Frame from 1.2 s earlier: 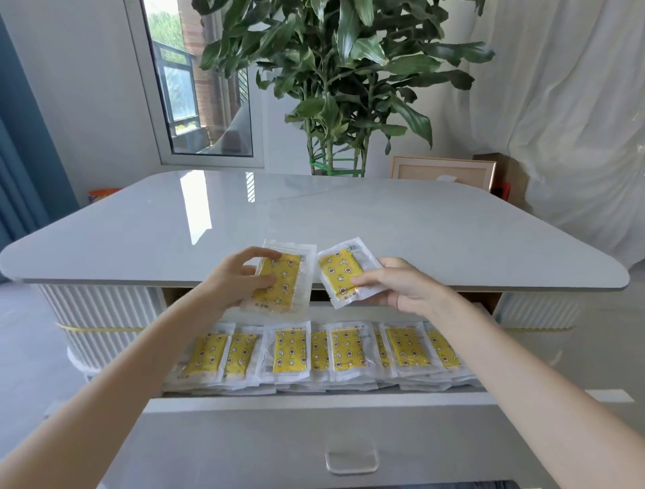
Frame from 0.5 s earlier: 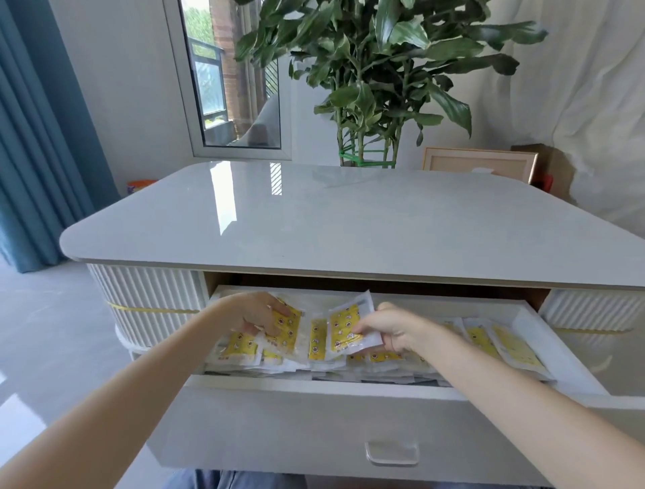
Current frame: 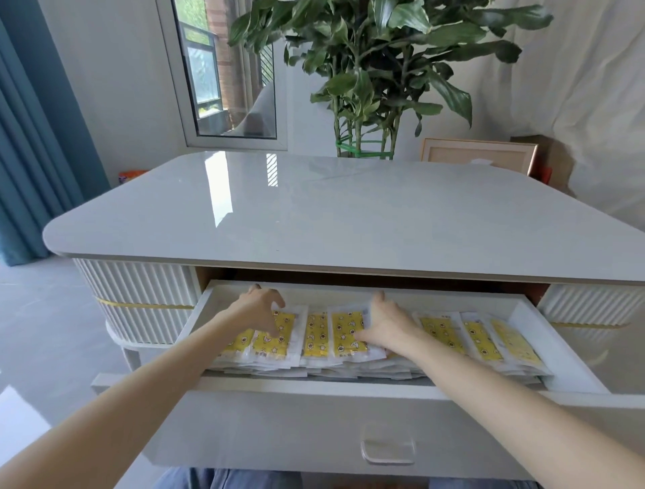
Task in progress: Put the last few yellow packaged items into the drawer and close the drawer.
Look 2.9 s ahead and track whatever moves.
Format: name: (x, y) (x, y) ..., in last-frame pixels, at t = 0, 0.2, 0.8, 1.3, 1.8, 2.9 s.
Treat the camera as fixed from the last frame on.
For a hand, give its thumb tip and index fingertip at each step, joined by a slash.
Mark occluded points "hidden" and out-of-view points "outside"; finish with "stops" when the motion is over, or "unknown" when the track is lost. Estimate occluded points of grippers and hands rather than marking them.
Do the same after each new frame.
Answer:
yellow patterned packet: (350, 334) (350, 335) (351, 337) (359, 344) (359, 344) hidden
white drawer with handle: (379, 399) (379, 399) (379, 399) (382, 399) (378, 373) (367, 311)
left hand: (277, 336)/(283, 302) (295, 359)/(311, 309) (284, 362)/(297, 306) (315, 307)/(318, 286) (311, 297)/(310, 270) (310, 278)/(310, 250)
right hand: (357, 334)/(378, 292) (340, 346)/(344, 302) (354, 359)/(341, 313) (382, 319)/(378, 318) (379, 305)/(380, 304) (372, 280)/(377, 256)

